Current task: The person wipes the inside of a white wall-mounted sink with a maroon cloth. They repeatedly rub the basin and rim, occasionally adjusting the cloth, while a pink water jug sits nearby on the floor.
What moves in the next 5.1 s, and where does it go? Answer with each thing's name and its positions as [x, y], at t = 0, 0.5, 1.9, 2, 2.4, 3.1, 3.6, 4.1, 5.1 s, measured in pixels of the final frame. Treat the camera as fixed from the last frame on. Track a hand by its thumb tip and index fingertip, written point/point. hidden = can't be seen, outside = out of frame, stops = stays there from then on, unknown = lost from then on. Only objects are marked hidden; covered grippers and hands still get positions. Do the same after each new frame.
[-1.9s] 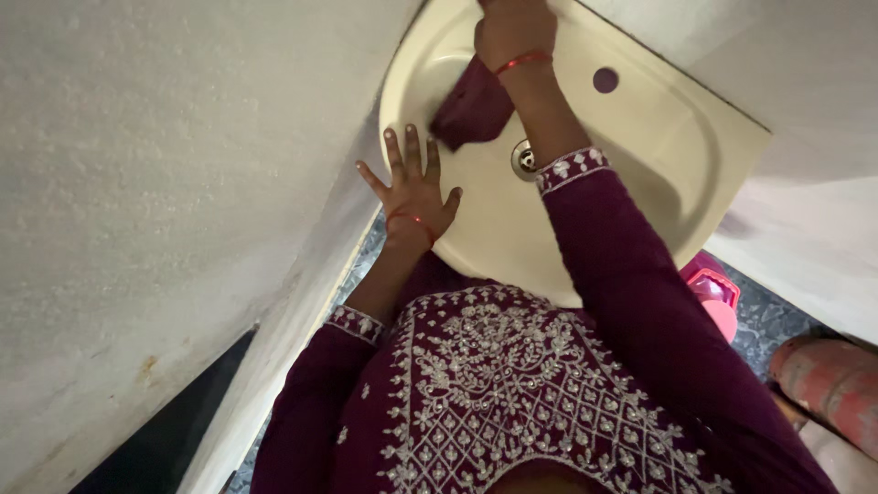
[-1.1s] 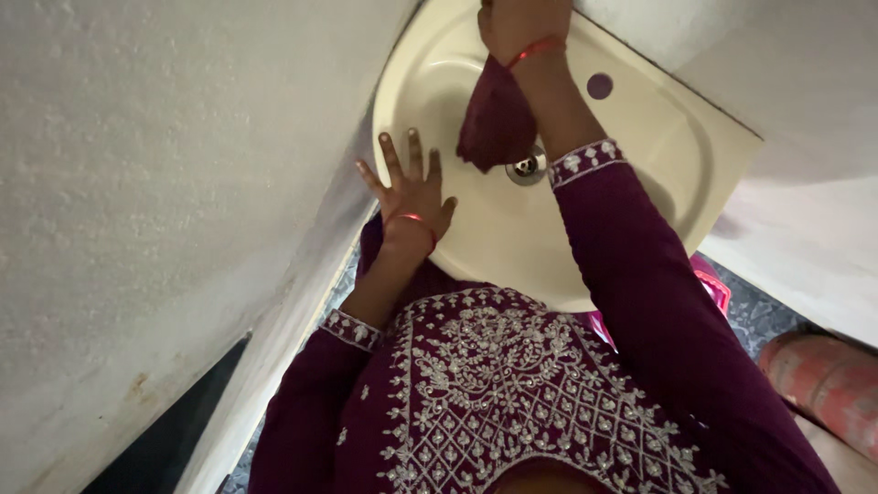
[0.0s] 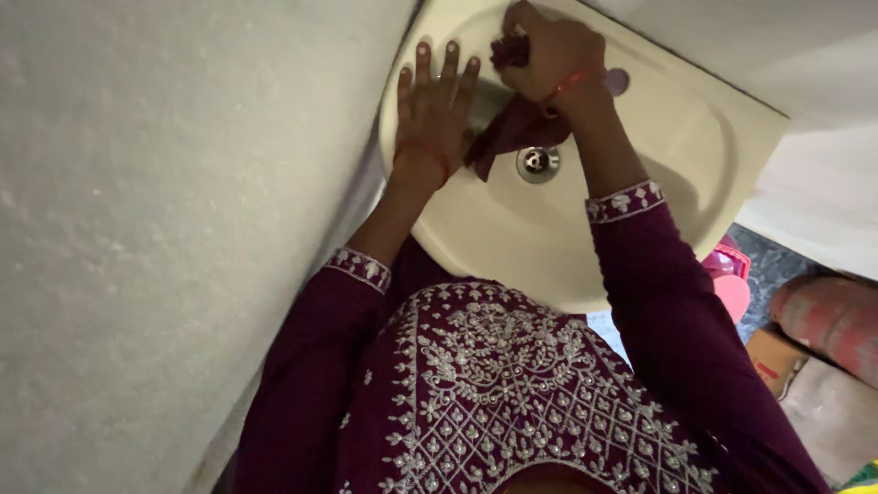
maroon cloth: [519, 110] [514, 115] [535, 63] [518, 58] [465, 42] [698, 118] [489, 42] [605, 102] [633, 123]
left hand: [466, 131]/[474, 57] [467, 131]/[473, 59] [471, 134]/[451, 60] [473, 126]/[442, 61] [466, 118]/[429, 57] [459, 137]/[447, 68] [457, 142]/[439, 74] [450, 141]/[436, 70] [438, 136]/[445, 70]
right hand: [508, 71]/[517, 27] [508, 76]/[515, 33] outside unknown

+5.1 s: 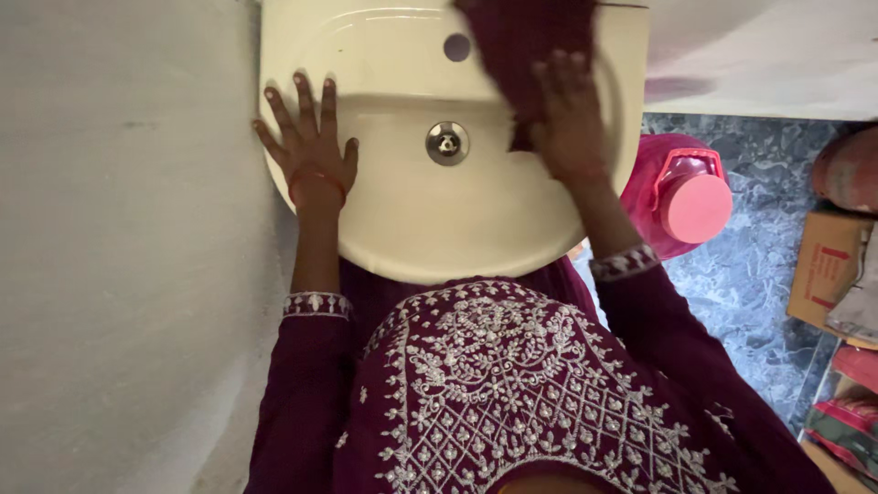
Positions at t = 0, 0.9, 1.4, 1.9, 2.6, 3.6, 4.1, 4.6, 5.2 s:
maroon cloth: [530, 52] [335, 39] [565, 49] [335, 43] [503, 45] [528, 44] [431, 25] [543, 38] [580, 51]
left hand: [352, 142]/[328, 80] [354, 120]/[291, 69] [358, 121]/[295, 71] [357, 131]/[298, 66] [350, 122]/[312, 64] [348, 131]/[314, 69] [424, 129]/[390, 60] [494, 133]/[502, 67] [493, 137]/[515, 68]
right hand: [530, 124]/[537, 67] [342, 110]/[326, 44] [508, 115]/[561, 54] [338, 121]/[309, 73] [482, 109]/[470, 70] [504, 107]/[506, 55] [431, 105]/[415, 47] [515, 106]/[531, 50] [578, 91]/[597, 42]

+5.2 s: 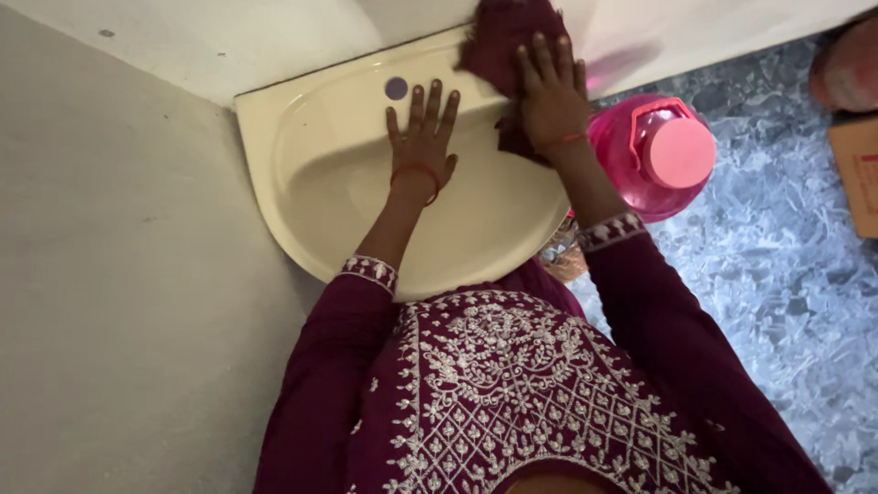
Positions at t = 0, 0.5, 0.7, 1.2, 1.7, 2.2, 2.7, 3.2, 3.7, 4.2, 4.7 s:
maroon cloth: [514, 58] [560, 210] [550, 205] [446, 282] [484, 192] [477, 244] [392, 263] [403, 214] [389, 245] [442, 179] [397, 253]
left hand: [455, 159]/[455, 92] [438, 244]/[420, 198] [419, 259]/[402, 218] [428, 259]/[403, 221] [427, 256]/[405, 223] [422, 255]/[411, 233] [351, 265]/[322, 237] [360, 254]/[330, 231] [358, 246]/[320, 227] stops
right hand: [524, 94]/[528, 45] [578, 205]/[564, 189] [568, 215]/[554, 188] [424, 314]/[410, 297] [478, 228]/[472, 190] [460, 271]/[441, 250] [398, 297]/[385, 262] [419, 241]/[404, 205] [380, 271]/[362, 247] [440, 191]/[425, 175] [380, 275]/[357, 251]

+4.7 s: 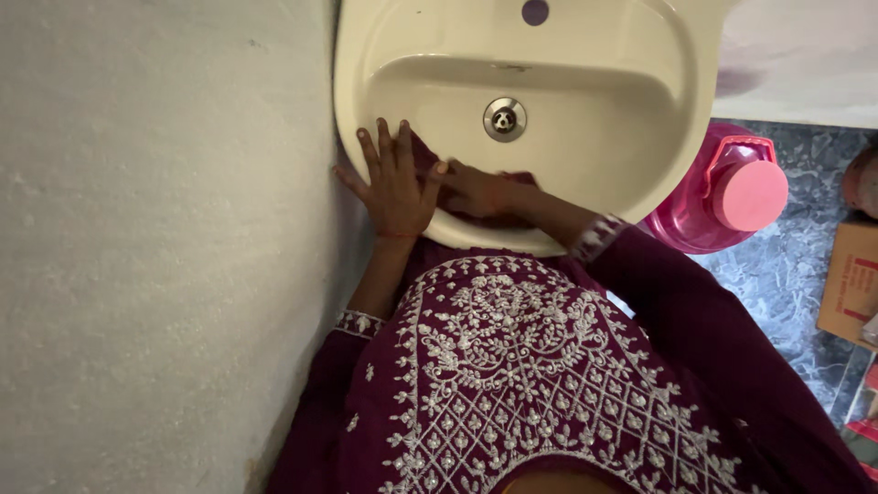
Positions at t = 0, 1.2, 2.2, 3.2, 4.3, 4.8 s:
maroon cloth: [466, 185] [562, 154] [456, 216] [442, 142] hidden [449, 187]
left hand: [442, 164]/[401, 125] [440, 181]/[421, 148] [435, 167]/[412, 135] [403, 189]/[371, 137] [384, 219]/[341, 165] [485, 231]/[483, 189]
right hand: [442, 202]/[424, 170] [543, 173]/[551, 145] [455, 232]/[440, 210] [434, 171]/[434, 141] unknown

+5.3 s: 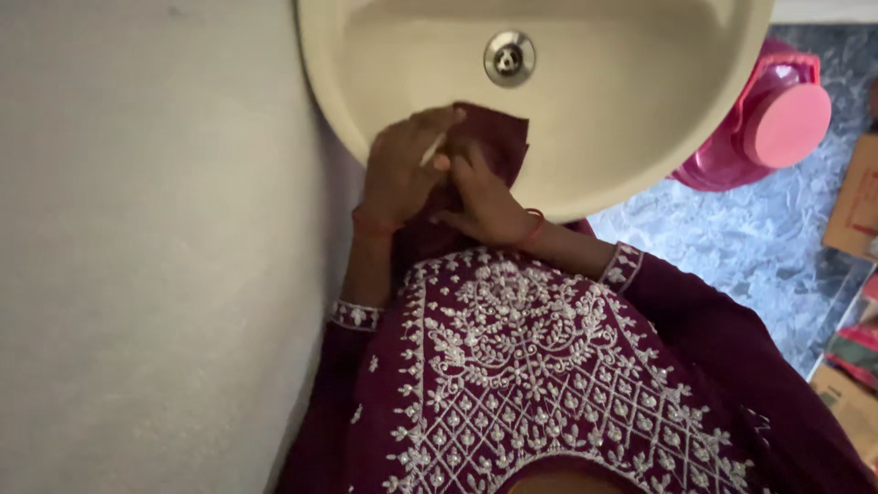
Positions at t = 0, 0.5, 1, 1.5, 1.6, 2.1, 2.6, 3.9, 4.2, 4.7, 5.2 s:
maroon cloth: [473, 162] [508, 152] [552, 104] [548, 106] [558, 92] [512, 129] [540, 91] outside [588, 27] outside [583, 26]
left hand: [453, 156]/[458, 116] [467, 151]/[449, 129] [464, 154]/[448, 145] [469, 142]/[446, 130] [469, 141]/[446, 131] [467, 143]/[445, 134] [468, 151]/[449, 152] [548, 177]/[554, 132] [566, 175]/[562, 119] stops
right hand: [436, 222]/[433, 178] [494, 200]/[474, 165] [515, 162]/[509, 130] [528, 150]/[520, 124] [544, 151]/[538, 115] [494, 171]/[487, 142] [528, 150]/[520, 126] outside [621, 29]/[661, 0] outside [620, 26]/outside

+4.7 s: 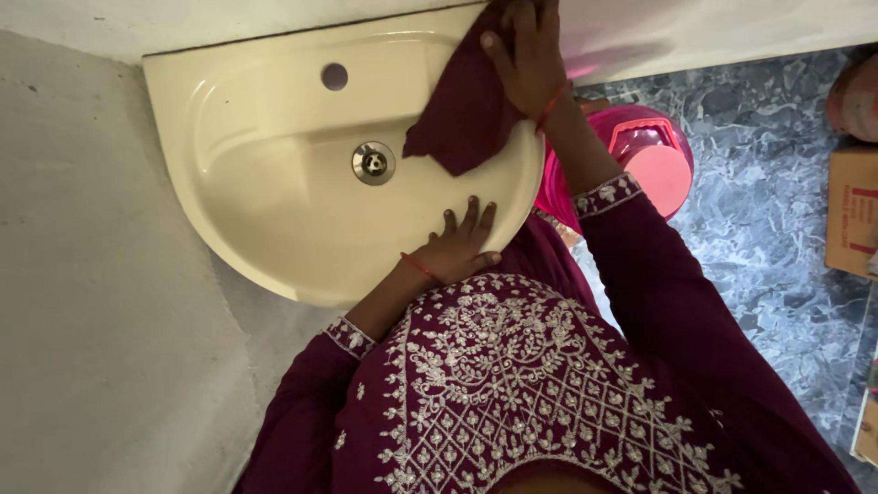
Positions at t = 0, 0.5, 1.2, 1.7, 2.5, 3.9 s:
maroon cloth: [466, 104] [481, 140] [484, 138] [498, 157] [397, 187] [454, 169]
left hand: [502, 258]/[494, 206] [502, 261]/[494, 209] [505, 256]/[488, 206] [464, 277]/[437, 220] [360, 209]/[352, 199] [347, 159]/[306, 140]
right hand: [491, 45]/[513, 24] [511, 136]/[538, 88] [508, 138]/[544, 92] [490, 183]/[522, 177] [427, 262]/[408, 216] [448, 192]/[445, 182]

